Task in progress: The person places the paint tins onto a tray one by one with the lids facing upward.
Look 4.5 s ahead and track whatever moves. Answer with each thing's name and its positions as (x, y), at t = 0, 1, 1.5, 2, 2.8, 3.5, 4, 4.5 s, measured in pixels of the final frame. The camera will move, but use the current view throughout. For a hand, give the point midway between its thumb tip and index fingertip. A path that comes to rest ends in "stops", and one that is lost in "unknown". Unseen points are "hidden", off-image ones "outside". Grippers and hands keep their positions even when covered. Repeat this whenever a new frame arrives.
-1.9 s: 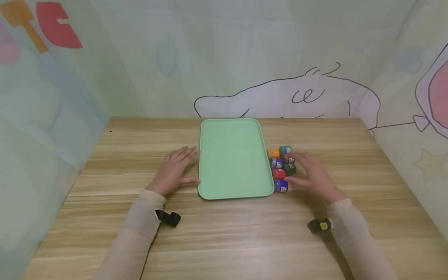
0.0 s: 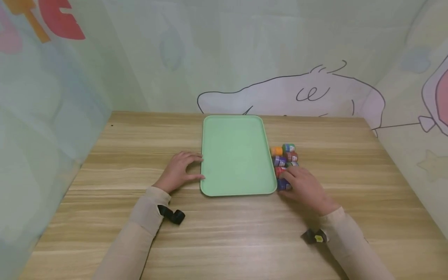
blue paint tin: (283, 184) (286, 181) (281, 178) (272, 177) (262, 179) (257, 181) stops
right hand: (271, 185) (276, 182) (270, 178) (262, 179) (252, 179) (248, 181) stops

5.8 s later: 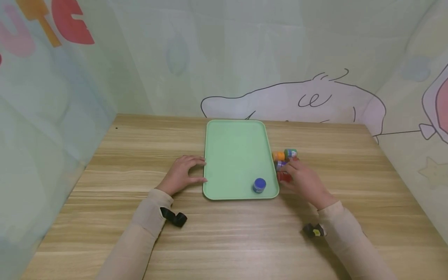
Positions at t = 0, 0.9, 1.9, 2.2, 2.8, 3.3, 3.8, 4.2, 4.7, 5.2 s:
red paint tin: (283, 177) (283, 177) (283, 174) (282, 173) (276, 170) (268, 170) (262, 170) (259, 171) stops
right hand: (272, 176) (273, 173) (273, 173) (271, 173) (266, 171) (258, 172) (253, 171) (250, 172) stops

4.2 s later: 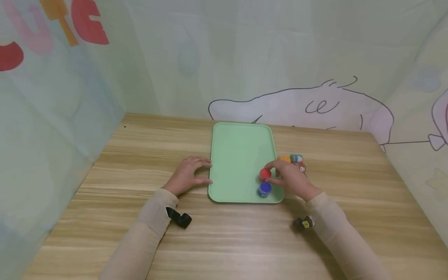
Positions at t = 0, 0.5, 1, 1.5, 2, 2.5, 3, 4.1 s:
right hand: (256, 175) (255, 176) (255, 176) (256, 176) (258, 175) (263, 173) (270, 171) (276, 170)

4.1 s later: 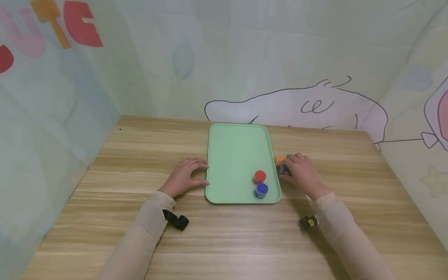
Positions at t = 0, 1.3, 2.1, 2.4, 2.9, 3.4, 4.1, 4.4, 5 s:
purple paint tin: (282, 170) (283, 171) (282, 171) (282, 169) (278, 168) (276, 167) (270, 168) (269, 167) (266, 166)
right hand: (272, 170) (273, 171) (274, 171) (272, 169) (268, 167) (267, 168) (262, 169) (260, 169) (256, 167)

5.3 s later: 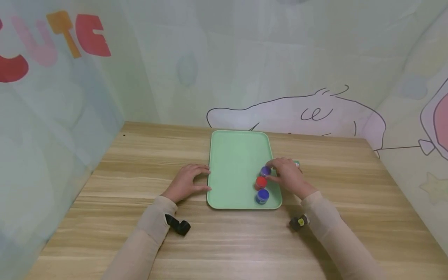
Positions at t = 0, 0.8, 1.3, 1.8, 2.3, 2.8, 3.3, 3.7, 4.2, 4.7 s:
right hand: (256, 172) (254, 172) (253, 172) (253, 172) (254, 172) (258, 170) (261, 168) (265, 167) (268, 168) (269, 168)

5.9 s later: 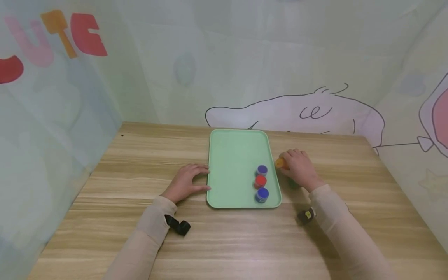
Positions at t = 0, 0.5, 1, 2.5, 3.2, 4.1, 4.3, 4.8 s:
orange paint tin: (281, 163) (280, 162) (278, 161) (268, 161) stops
right hand: (271, 163) (270, 162) (267, 161) (259, 162) (260, 160) (272, 159) (277, 159) (283, 161)

